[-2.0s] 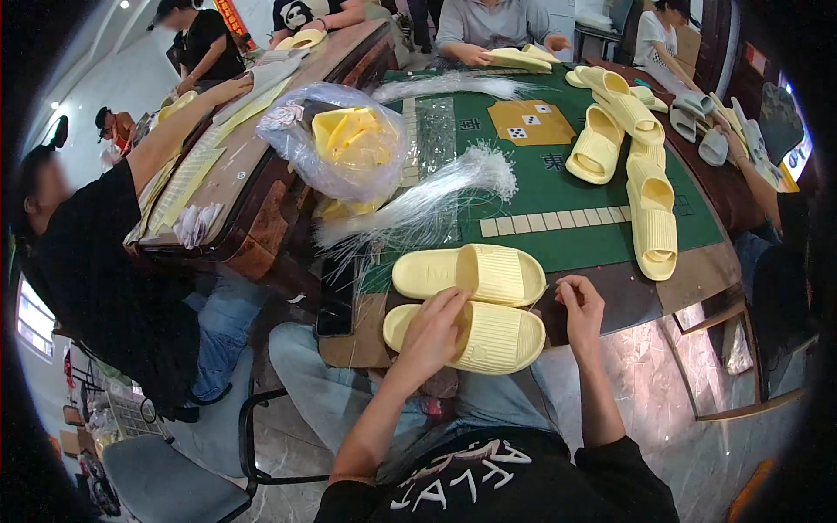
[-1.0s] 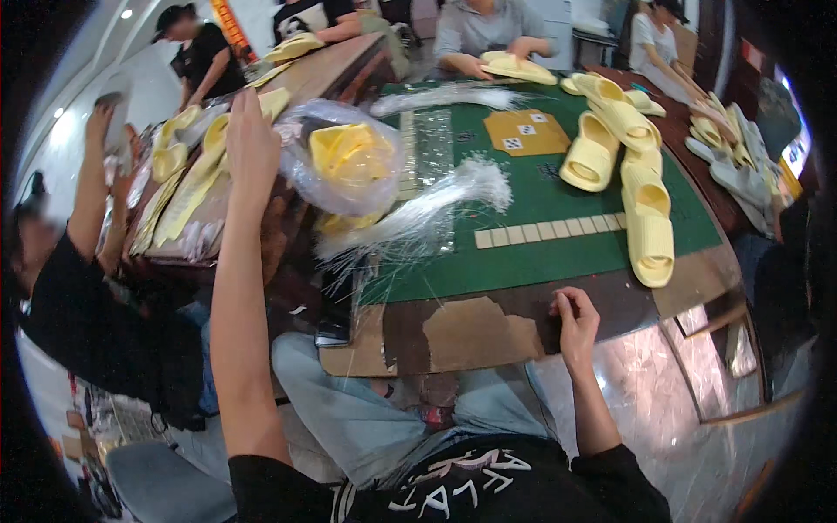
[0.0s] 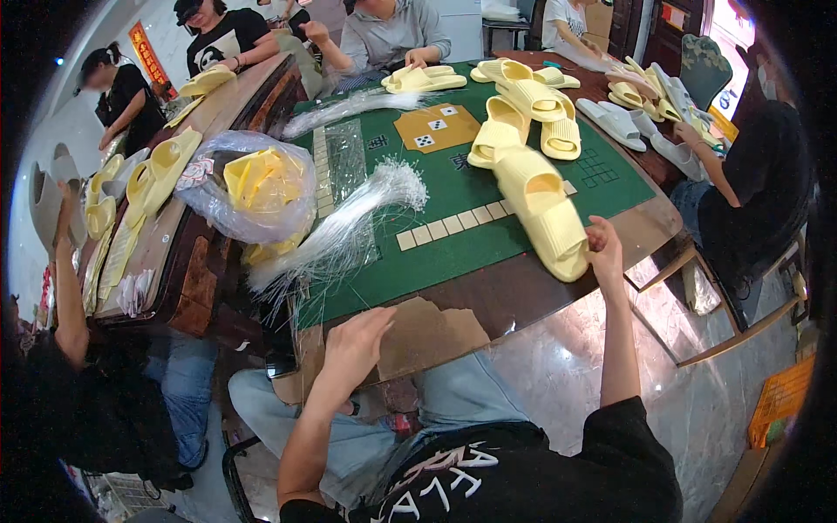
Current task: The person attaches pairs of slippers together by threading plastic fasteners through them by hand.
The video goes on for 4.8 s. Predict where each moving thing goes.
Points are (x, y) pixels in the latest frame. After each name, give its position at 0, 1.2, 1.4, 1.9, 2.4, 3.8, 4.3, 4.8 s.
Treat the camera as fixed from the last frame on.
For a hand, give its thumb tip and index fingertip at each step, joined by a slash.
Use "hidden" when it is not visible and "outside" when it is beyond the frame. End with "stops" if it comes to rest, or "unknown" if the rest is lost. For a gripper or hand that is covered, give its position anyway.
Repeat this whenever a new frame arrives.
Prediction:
yellow slipper: (552, 228) (469, 272) (438, 281) (450, 294) (406, 290) (395, 283) stops
yellow slipper: (528, 183) (404, 358) (412, 359) (383, 330) (398, 350) (390, 343) (397, 345) (397, 345)
clear plastic fastener: hidden hidden hidden hidden hidden (448, 216) (444, 316) (413, 287)
left hand: (385, 326)/(389, 311) (424, 349)/(406, 308) (427, 357)/(412, 315) (363, 314)/(365, 290) (402, 332)/(395, 305) (407, 319)/(377, 290) (426, 335)/(428, 325) (373, 305)/(369, 309)
right hand: (582, 249)/(589, 218) (534, 251)/(525, 236) (501, 256)/(491, 242) (482, 272)/(472, 261) (467, 267)/(459, 255) (472, 197)/(470, 203) (462, 298)/(460, 298) (458, 275)/(459, 283)

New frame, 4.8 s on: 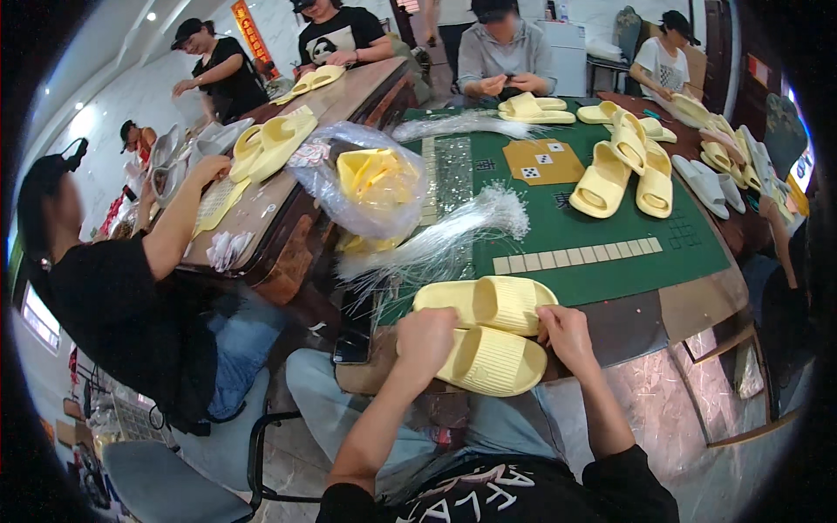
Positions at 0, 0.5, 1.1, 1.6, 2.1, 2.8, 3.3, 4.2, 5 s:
yellow slipper: (485, 303) (482, 306) (485, 302) (502, 299) (505, 302) (497, 313) stops
clear plastic fastener: (497, 311) (511, 302) (513, 305) (501, 295) (494, 293) (465, 302) (488, 336) (509, 352) (539, 338)
left hand: (456, 320)/(451, 323) (498, 307)/(509, 298) (496, 308)/(499, 301) (432, 303)/(432, 295) (405, 287)/(405, 282) (362, 277)/(362, 277) (415, 335)/(420, 341) (470, 345)/(472, 343) (525, 326)/(531, 334)
right hand: (540, 310)/(539, 317) (530, 307)/(528, 320) (538, 298)/(535, 310) (572, 292)/(561, 295) (590, 290)/(577, 289) (577, 317)/(565, 315) (573, 338)/(560, 341) (545, 364)/(551, 361) (548, 346)/(545, 353)

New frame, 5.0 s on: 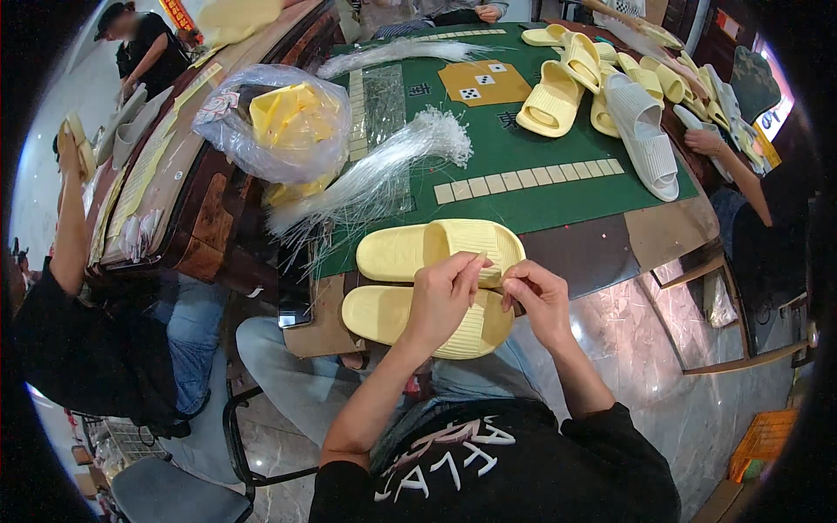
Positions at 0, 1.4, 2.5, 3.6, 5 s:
clear plastic fastener: (496, 272) (475, 279) (472, 282) (471, 280) (513, 253)
left hand: (477, 260)/(485, 268) (474, 264)/(477, 248) (467, 268)/(463, 245) (467, 269)/(464, 249) (424, 277)/(427, 255)
right hand: (508, 281)/(505, 288) (481, 290)/(482, 288) (478, 294)/(480, 293) (477, 291)/(479, 293) (524, 254)/(520, 252)

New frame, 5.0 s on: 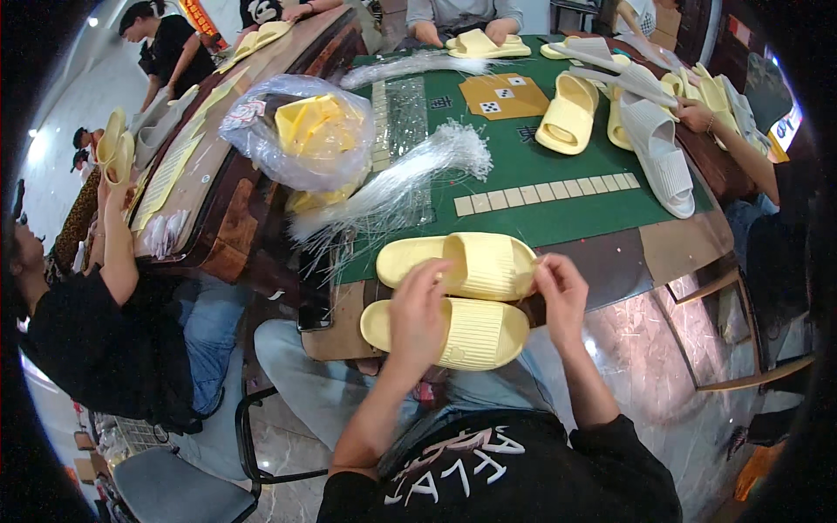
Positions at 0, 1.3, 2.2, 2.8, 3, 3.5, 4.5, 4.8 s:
white slipper: (668, 170) (668, 170) (523, 254) (447, 308) (440, 315) (426, 330) stops
white slipper: (649, 123) (649, 123) (440, 193) (412, 214) (431, 216) (427, 261) stops
clear plastic fastener: hidden (533, 260) (533, 260) (533, 260) (533, 260) (533, 268) (521, 299) (483, 321)
left hand: (443, 287)/(446, 265) (274, 177)/(274, 147) (449, 242)/(430, 224) (359, 207)/(344, 176) (381, 203)/(379, 168) (431, 238)/(437, 228) (432, 239)/(436, 224) (409, 234)/(416, 216)
right hand: (540, 267)/(536, 265) (655, 205)/(667, 197) (572, 287)/(568, 262) (512, 318)/(503, 290) (500, 317)/(492, 291) (538, 282)/(548, 277) (541, 297)/(540, 287) (513, 318)/(509, 315)

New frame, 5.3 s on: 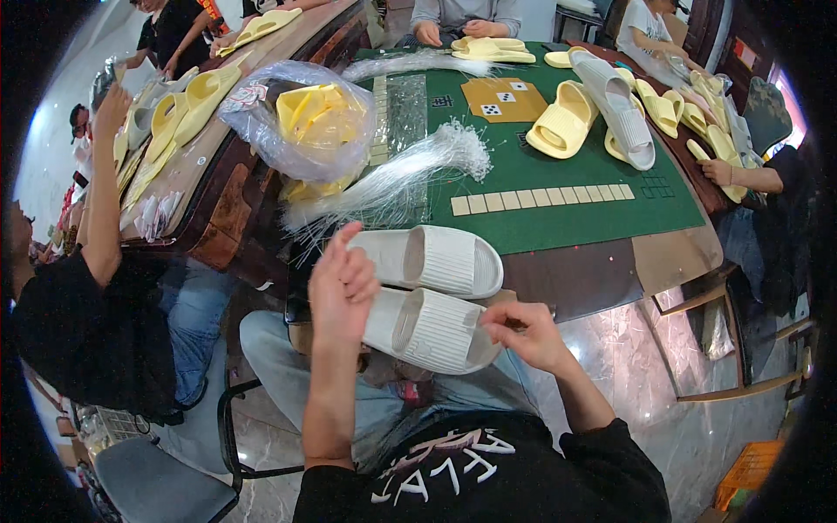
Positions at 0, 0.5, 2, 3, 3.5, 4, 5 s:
clear plastic fastener: (464, 323) (457, 346) (466, 259) (495, 252) (488, 286) (483, 295) (440, 318)
left hand: (340, 239)/(357, 224) (322, 248)/(321, 242) (434, 246)/(431, 215) (425, 240)/(421, 224) (357, 332)/(358, 326) (348, 304)/(350, 304) (422, 305)/(429, 292)
right hand: (489, 329)/(485, 322) (474, 361)/(469, 355) (486, 263)/(481, 251) (532, 253)/(527, 262) (536, 276)/(526, 281) (530, 293)/(519, 298) (470, 339)/(469, 337)

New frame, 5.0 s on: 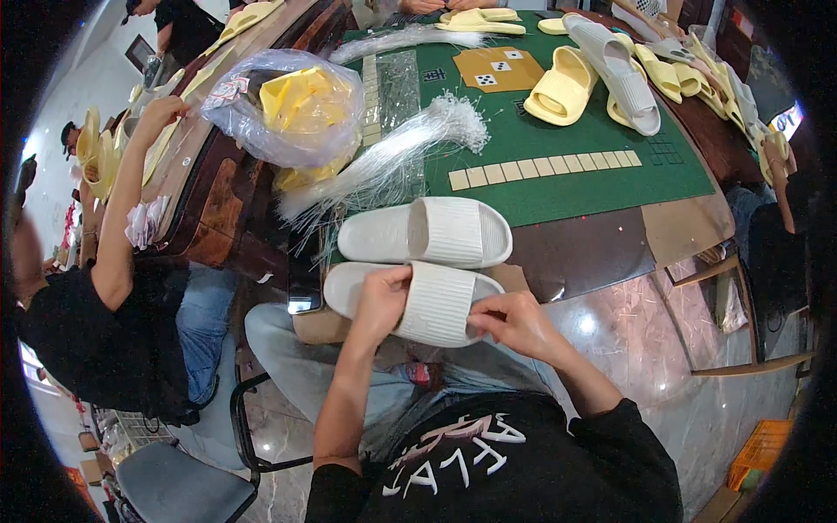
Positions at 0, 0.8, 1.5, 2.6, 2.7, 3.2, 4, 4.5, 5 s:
white slipper: (416, 302) (420, 292) (420, 292) (420, 292) (420, 292) (420, 292) (420, 292) (420, 292) (447, 310)
clear plastic fastener: (442, 298) (512, 261) (492, 262) (499, 260) (500, 257) (508, 262) (518, 257) (516, 259) (541, 255)
left hand: (424, 285)/(431, 271) (498, 259)/(502, 252) (488, 249)/(483, 250) (493, 256)/(484, 254) (497, 257)/(487, 251) (503, 266)/(498, 261) (510, 262)/(505, 265) (412, 261)/(415, 231) (424, 267)/(432, 251)
right hand: (476, 319)/(475, 316) (521, 269)/(522, 268) (501, 273)/(494, 265) (504, 272)/(498, 257) (503, 270)/(497, 258) (502, 270)/(504, 272) (506, 262)/(505, 272) (537, 244)/(529, 250) (562, 239)/(552, 251)

